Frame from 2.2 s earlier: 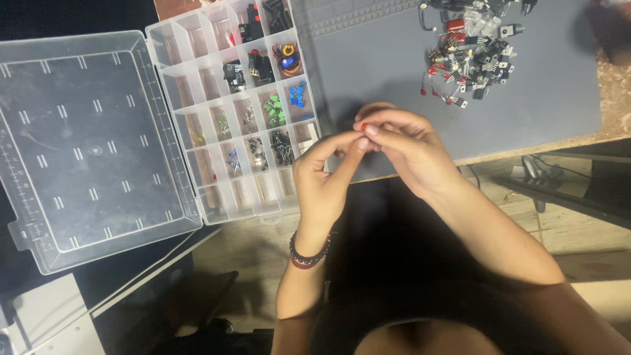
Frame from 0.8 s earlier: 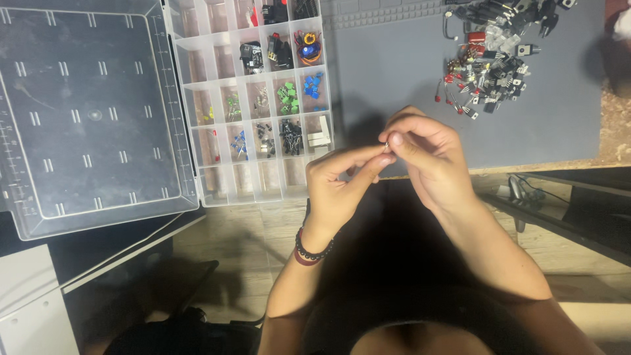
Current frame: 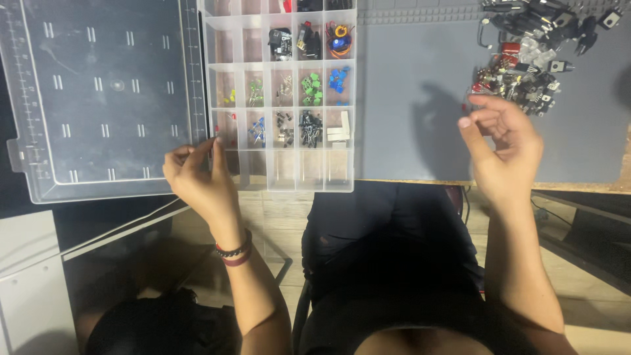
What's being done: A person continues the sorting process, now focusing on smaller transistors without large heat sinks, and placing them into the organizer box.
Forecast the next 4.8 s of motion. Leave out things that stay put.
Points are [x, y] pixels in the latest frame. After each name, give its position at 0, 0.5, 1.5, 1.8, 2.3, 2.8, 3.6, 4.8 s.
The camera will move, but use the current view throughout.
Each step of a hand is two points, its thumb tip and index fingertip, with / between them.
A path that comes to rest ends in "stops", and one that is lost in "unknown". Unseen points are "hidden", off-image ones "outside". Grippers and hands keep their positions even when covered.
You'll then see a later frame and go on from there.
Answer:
red LED: [472, 102] [472, 102] [444, 104] [407, 142] [405, 149] [403, 150] [409, 153] [243, 146]
left hand: [217, 141]/[211, 139] [226, 125]/[214, 122] [378, 144]/[379, 130] [407, 148]/[406, 131] [396, 150]/[396, 146] [391, 144]/[400, 147] [403, 153]/[404, 148] [245, 144]/[242, 142]
right hand: [465, 117]/[472, 100] [491, 118]/[494, 118] [450, 110]/[452, 109] [414, 144]/[412, 140] [410, 148]/[408, 146] [412, 146]/[408, 146] [415, 147]/[405, 153] [439, 138]/[440, 115]

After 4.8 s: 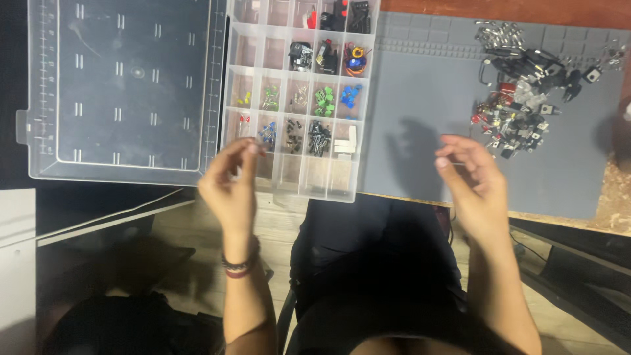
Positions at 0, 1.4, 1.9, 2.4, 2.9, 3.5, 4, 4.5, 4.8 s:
red LED: hidden [488, 144] [448, 164] [433, 168] [432, 172] [434, 172] [435, 172] [429, 178] [427, 177]
left hand: [259, 143]/[256, 141] [376, 170]/[375, 164] [431, 169]/[436, 158] [416, 166]/[422, 168] [420, 178]/[426, 160] [417, 166]/[425, 166] [422, 182]/[423, 167] [420, 181]/[429, 178] [418, 177]/[426, 177]
right hand: [442, 159]/[445, 139] [484, 148]/[488, 147] [435, 167]/[438, 162] [427, 171]/[421, 166] [430, 169]/[417, 169] [429, 167]/[419, 174] [430, 168]/[416, 186] [422, 176]/[413, 187] [421, 173]/[412, 186]

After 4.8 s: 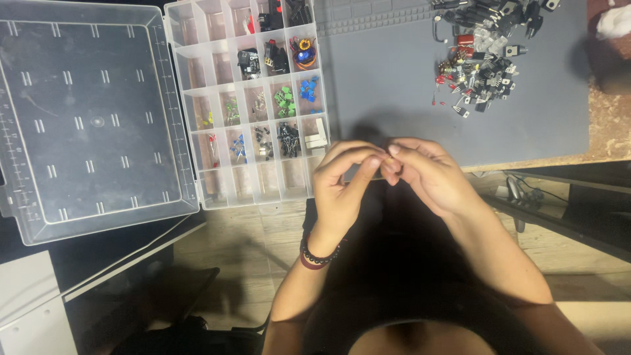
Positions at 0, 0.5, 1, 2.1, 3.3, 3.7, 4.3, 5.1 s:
red LED: [386, 154] [387, 155] [385, 153] [373, 157] [379, 163] [380, 163] [374, 160] [199, 149]
left hand: [379, 156]/[387, 154] [385, 157]/[383, 155] [383, 156]/[378, 152] [360, 153]/[331, 140] [374, 162]/[375, 155] [385, 168]/[376, 158] [369, 163]/[362, 157] [198, 148]/[193, 149]
right hand: [391, 148]/[385, 164] [393, 147]/[386, 167] [389, 150]/[383, 157] [381, 159]/[375, 162] [387, 158]/[379, 182] [388, 159]/[382, 181] [382, 159]/[372, 178] [390, 161]/[379, 165]

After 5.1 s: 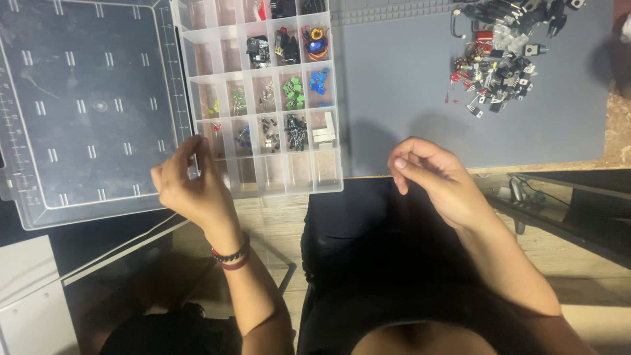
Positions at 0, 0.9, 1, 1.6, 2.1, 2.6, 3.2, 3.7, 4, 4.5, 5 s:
red LED: [456, 101] [454, 102] [453, 100] [389, 148] [400, 139] [400, 134] [401, 136] [394, 145] [371, 146] [207, 139] hidden
red LED: [447, 99] [447, 99] [447, 99] [447, 99] [447, 99] [447, 99] [447, 99] [447, 99] [447, 99] [447, 99] [434, 98]
left hand: [201, 138]/[196, 140] [222, 142]/[218, 143] [222, 140]/[218, 143] [379, 157]/[387, 149] [389, 143]/[399, 136] [392, 135]/[396, 127] [398, 137]/[400, 129] [391, 142]/[393, 138] [373, 143]/[381, 144] [202, 143]/[202, 139] [213, 143]/[211, 137]
right hand: [399, 159]/[386, 163] [457, 106]/[459, 102] [456, 102]/[457, 100] [386, 154]/[391, 140] [395, 140]/[397, 133] [396, 132]/[391, 134] [404, 133]/[399, 140] [397, 143]/[391, 150] [391, 145]/[385, 151] [474, 112]/[476, 116] [479, 100]/[480, 101]

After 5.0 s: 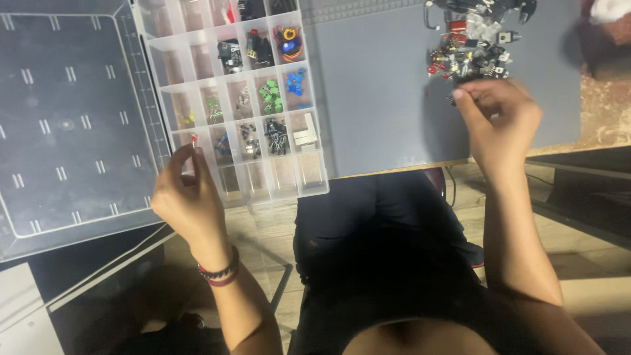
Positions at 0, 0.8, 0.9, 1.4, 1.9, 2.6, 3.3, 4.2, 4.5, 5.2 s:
red LED: [413, 93] [394, 92] [382, 101] [381, 114] [383, 119] [370, 121] [191, 138] hidden hidden hidden
red LED: hidden hidden hidden hidden hidden hidden hidden [428, 74] [383, 106] [330, 113]
left hand: [193, 152]/[190, 146] [347, 121]/[341, 104] [365, 114]/[360, 92] [379, 115]/[377, 113] [381, 124]/[380, 119] [369, 124]/[362, 117] [183, 147]/[186, 142] [294, 127]/[294, 120] [373, 120]/[368, 106] [312, 118]/[318, 114]
right hand: [460, 91]/[461, 92] [400, 91]/[408, 91] [388, 95]/[392, 98] [383, 104]/[387, 109] [389, 107]/[386, 115] [375, 115]/[374, 120] [430, 85]/[435, 88] [434, 77]/[433, 80] [389, 106]/[390, 107] [386, 115]/[386, 118]

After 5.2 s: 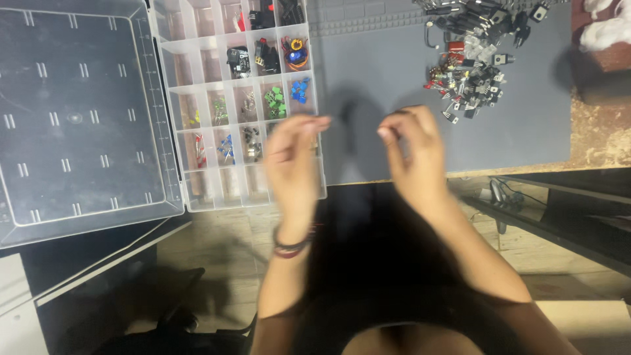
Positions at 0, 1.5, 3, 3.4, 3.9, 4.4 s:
red LED: hidden [386, 113] [330, 151] [182, 146] hidden hidden
left hand: [312, 123]/[318, 120] [345, 134]/[342, 115] [323, 149]/[331, 140] [182, 152]/[178, 148] [199, 147]/[185, 152] [240, 148]/[226, 147]
right hand: [384, 124]/[383, 128] [388, 114]/[413, 109] [333, 152]/[365, 149] [377, 133]/[392, 130] [450, 100]/[452, 88] [444, 94]/[444, 91]

